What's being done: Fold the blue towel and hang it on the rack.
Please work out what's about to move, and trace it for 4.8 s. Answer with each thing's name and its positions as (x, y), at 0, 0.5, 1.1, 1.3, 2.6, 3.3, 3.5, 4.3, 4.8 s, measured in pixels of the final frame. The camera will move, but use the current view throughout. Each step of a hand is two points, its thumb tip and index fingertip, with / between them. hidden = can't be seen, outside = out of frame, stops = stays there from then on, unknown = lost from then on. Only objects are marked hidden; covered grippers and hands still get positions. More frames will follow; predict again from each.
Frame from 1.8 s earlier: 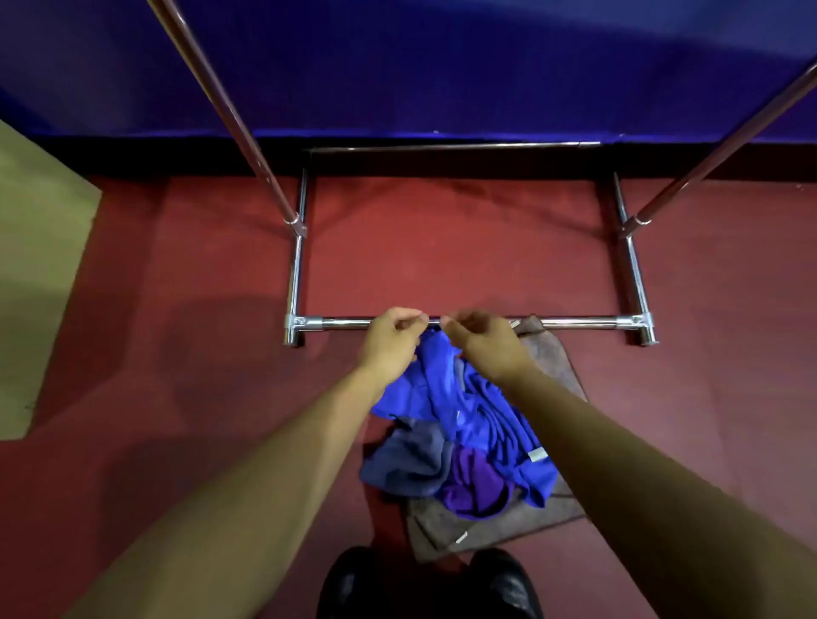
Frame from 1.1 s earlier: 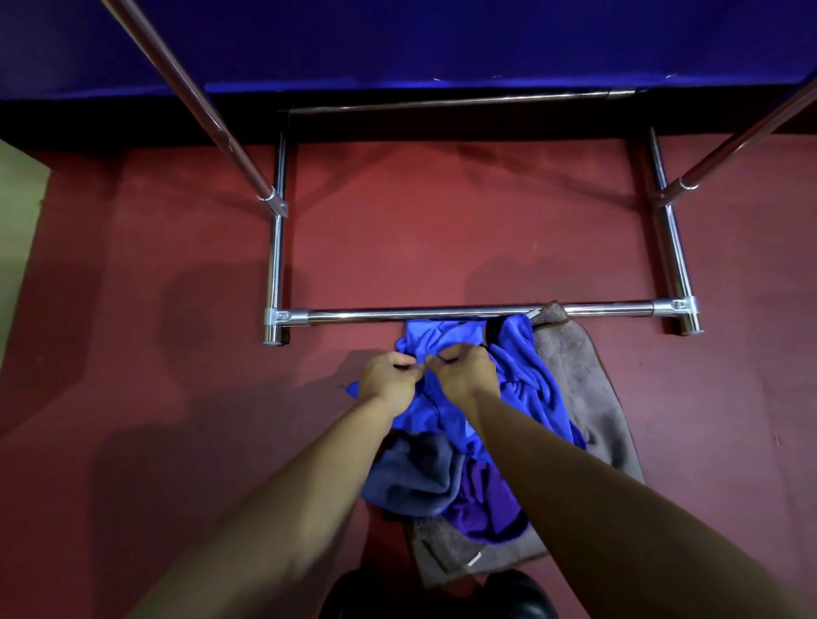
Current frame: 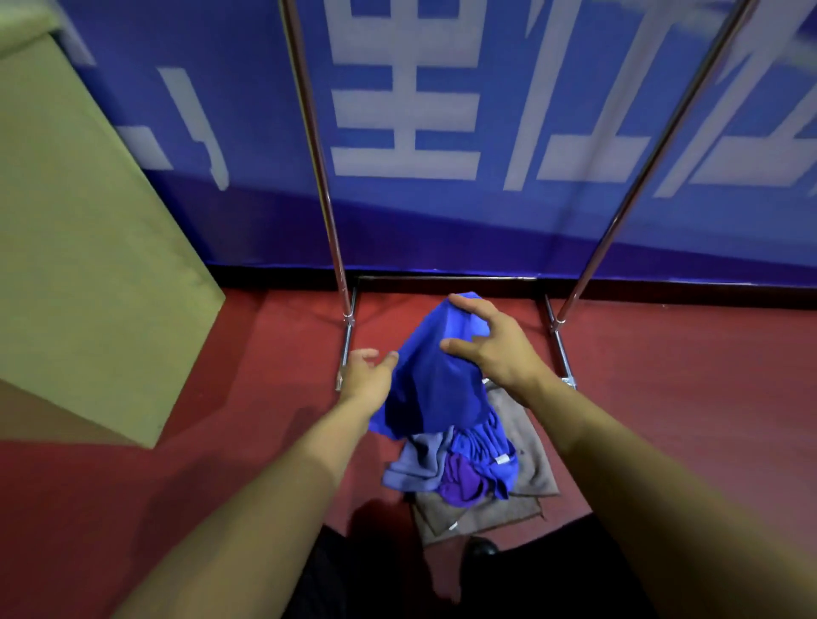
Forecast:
bright blue towel: (434, 370) (454, 370) (462, 374) (463, 382) (456, 417) (454, 399) (454, 402) (462, 367) (464, 397)
left hand: (395, 354)/(382, 356) (425, 375)/(452, 394) (391, 370)/(372, 345) (370, 358)/(374, 334) (358, 372)/(357, 347) (324, 358)/(326, 341) (328, 361)/(332, 350) (338, 339)/(339, 353) (323, 362)/(351, 362)
right hand: (443, 344)/(451, 300) (482, 342)/(442, 281) (511, 322)/(512, 277) (523, 335)/(522, 297) (554, 376)/(554, 361) (576, 372)/(575, 352) (575, 372)/(574, 355) (589, 348)/(590, 366) (609, 374)/(582, 385)

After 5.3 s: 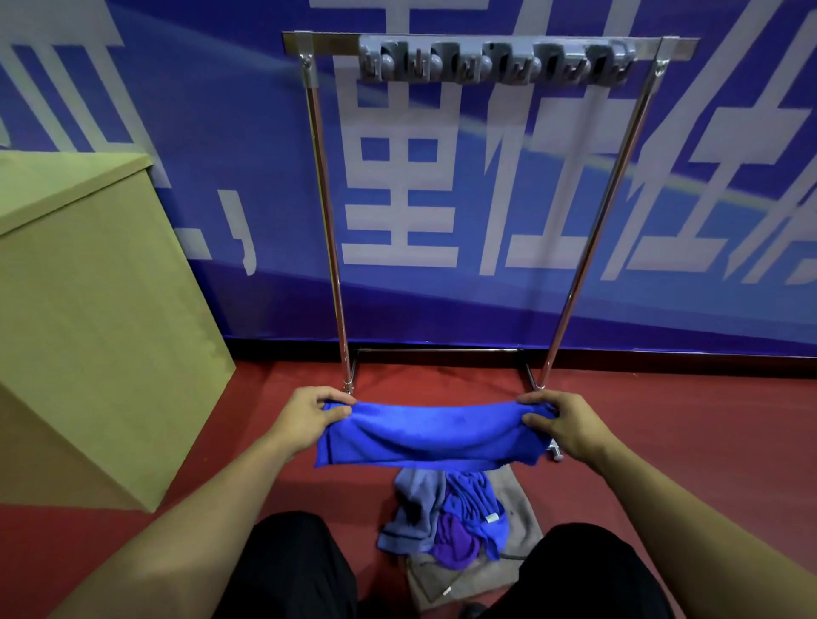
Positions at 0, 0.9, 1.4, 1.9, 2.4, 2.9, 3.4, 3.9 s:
bright blue towel: (435, 434) (438, 418) (436, 425) (445, 421) (446, 396) (455, 386) (455, 378) (446, 383)
left hand: (348, 415)/(354, 405) (344, 415)/(345, 413) (351, 395)/(349, 398) (391, 372)/(384, 358) (443, 374)/(438, 368) (427, 337)/(456, 358) (442, 371)/(440, 363) (435, 353)/(427, 354)
right hand: (526, 419)/(519, 402) (526, 419)/(528, 415) (518, 409)/(523, 393) (501, 427)/(501, 398) (460, 361)/(450, 374) (447, 359)/(454, 341) (491, 351)/(472, 333) (499, 366)/(489, 341)

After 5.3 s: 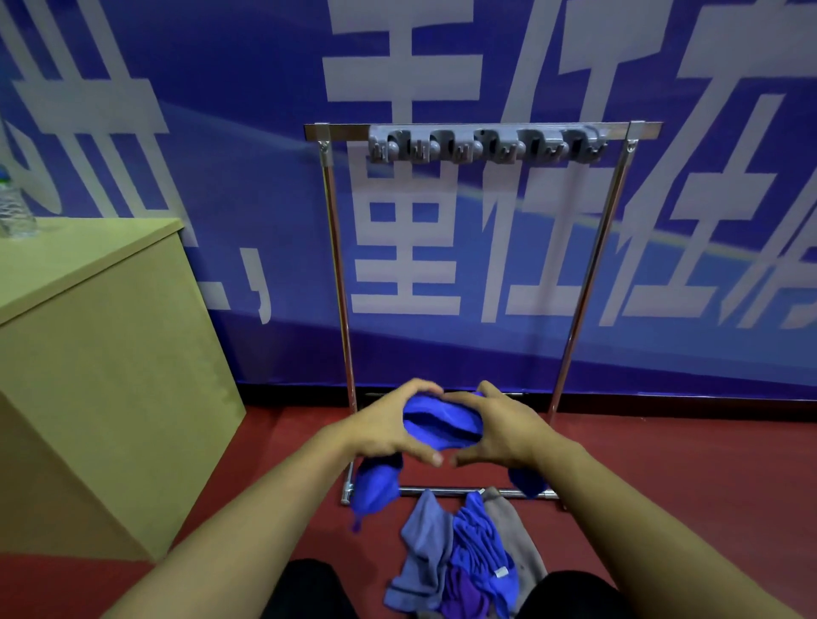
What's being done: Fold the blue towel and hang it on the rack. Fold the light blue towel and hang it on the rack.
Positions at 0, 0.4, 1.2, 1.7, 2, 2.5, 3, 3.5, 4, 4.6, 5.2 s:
bright blue towel: (440, 421) (436, 364) (384, 189) (382, 201) (382, 207) (384, 204) (380, 213) stops
light blue towel: (421, 554) (421, 554) (421, 554) (421, 554) (421, 554) (421, 554) (421, 554) (421, 554) (421, 554) (427, 546) (437, 530)
left hand: (439, 461)/(442, 398) (416, 365)/(417, 343) (356, 139)/(364, 117) (363, 161)/(371, 142) (363, 165)/(373, 142) (365, 149)/(367, 138) (391, 276)/(394, 265) (434, 431)/(437, 419) (438, 505)/(437, 491) (430, 542)/(426, 544) (423, 496)/(435, 513)
right hand: (451, 463)/(442, 391) (454, 362)/(445, 349) (411, 137)/(403, 114) (398, 162)/(383, 134) (396, 164)/(386, 145) (392, 151)/(390, 130) (435, 280)/(432, 266) (461, 432)/(457, 421) (460, 507)/(461, 494) (440, 536)/(441, 537) (449, 492)/(438, 513)

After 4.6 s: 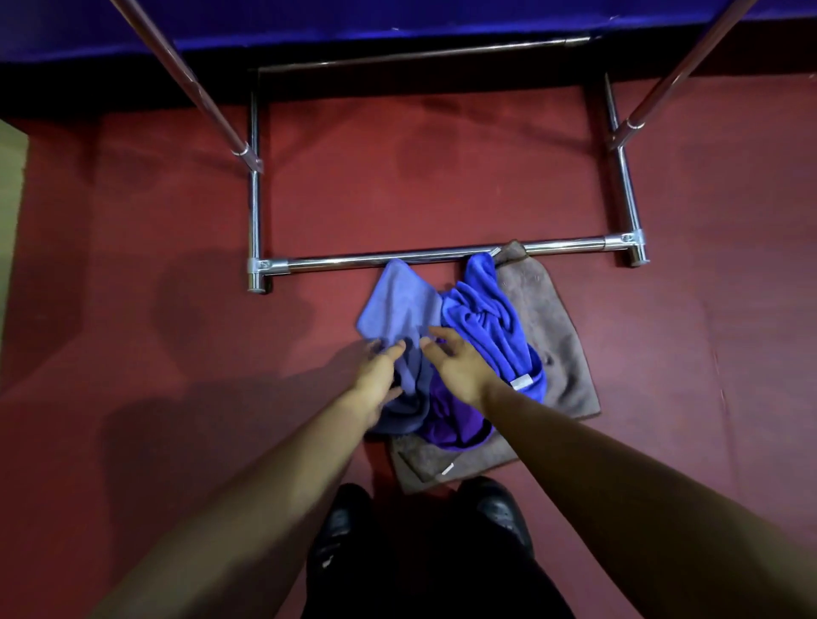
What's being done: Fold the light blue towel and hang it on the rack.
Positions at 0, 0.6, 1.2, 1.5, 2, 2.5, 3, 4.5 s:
light blue towel: (402, 342) (416, 349) (396, 278) (278, 536) hidden hidden hidden hidden
left hand: (405, 347)/(399, 346) (385, 303)/(411, 324) (224, 125)/(363, 221) unknown
right hand: (421, 346)/(424, 337) (438, 294)/(417, 332) (501, 101)/(448, 160) unknown

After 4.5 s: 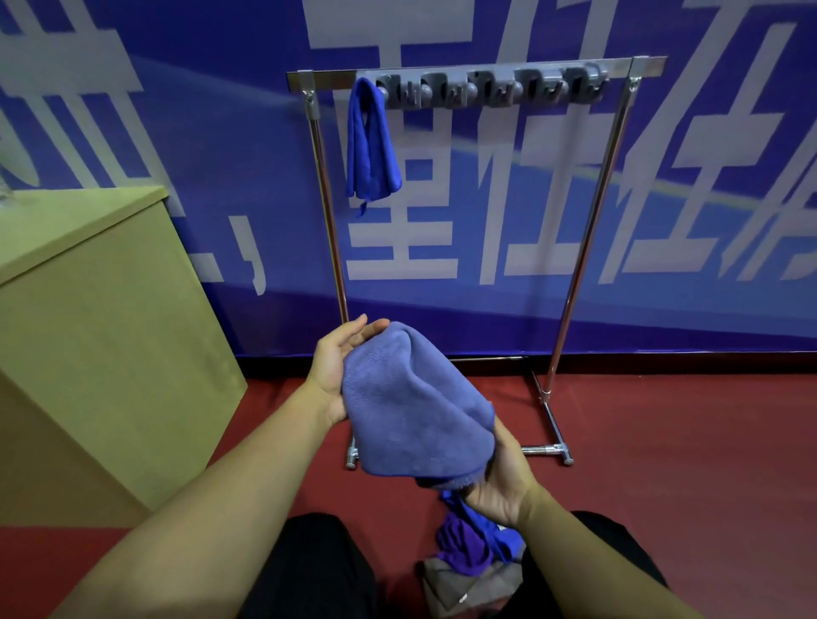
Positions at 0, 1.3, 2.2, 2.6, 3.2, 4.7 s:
light blue towel: (415, 408) (402, 405) (428, 428) (441, 427) (439, 417) (440, 427)
left hand: (373, 320)/(391, 330) (377, 338)/(383, 317) (351, 409)/(352, 382) (356, 398)/(360, 398) (361, 399)/(358, 402) (377, 439)/(364, 402)
right hand: (476, 409)/(435, 424) (494, 403)/(446, 415) (493, 426)/(494, 395) (506, 401)/(507, 386) (502, 391)/(515, 402) (495, 423)/(500, 391)

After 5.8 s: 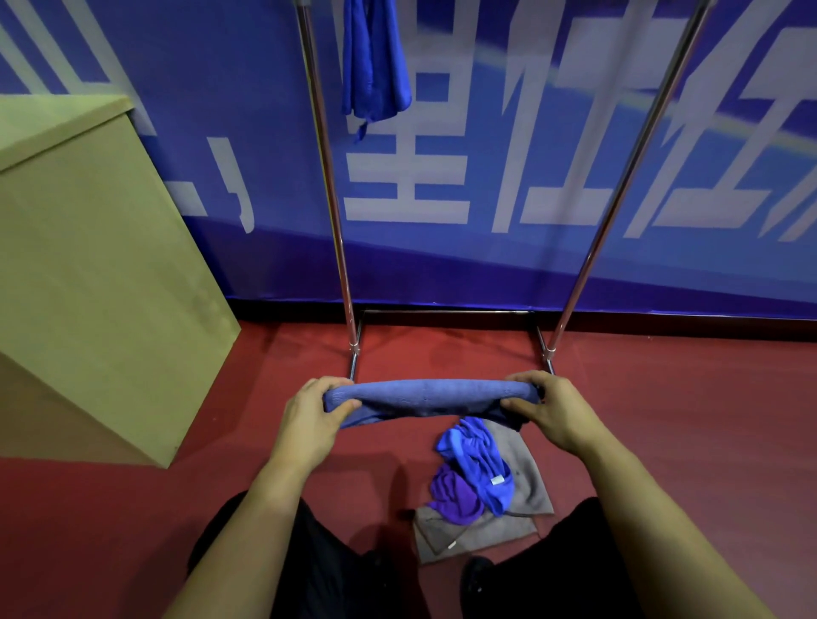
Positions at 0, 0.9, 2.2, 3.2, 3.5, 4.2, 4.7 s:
light blue towel: (431, 400) (421, 409) (444, 396) (426, 409) (439, 402) (454, 347) (483, 134)
left hand: (351, 404)/(354, 387) (342, 354)/(362, 354) (452, 397)/(451, 393) (432, 383)/(426, 358) (431, 370)/(428, 360) (455, 356)/(445, 322) (471, 118)/(474, 98)
right hand: (507, 406)/(506, 388) (483, 433)/(451, 412) (474, 370)/(479, 385) (457, 406)/(447, 404) (452, 383)/(444, 379) (463, 353)/(463, 326) (504, 108)/(491, 102)

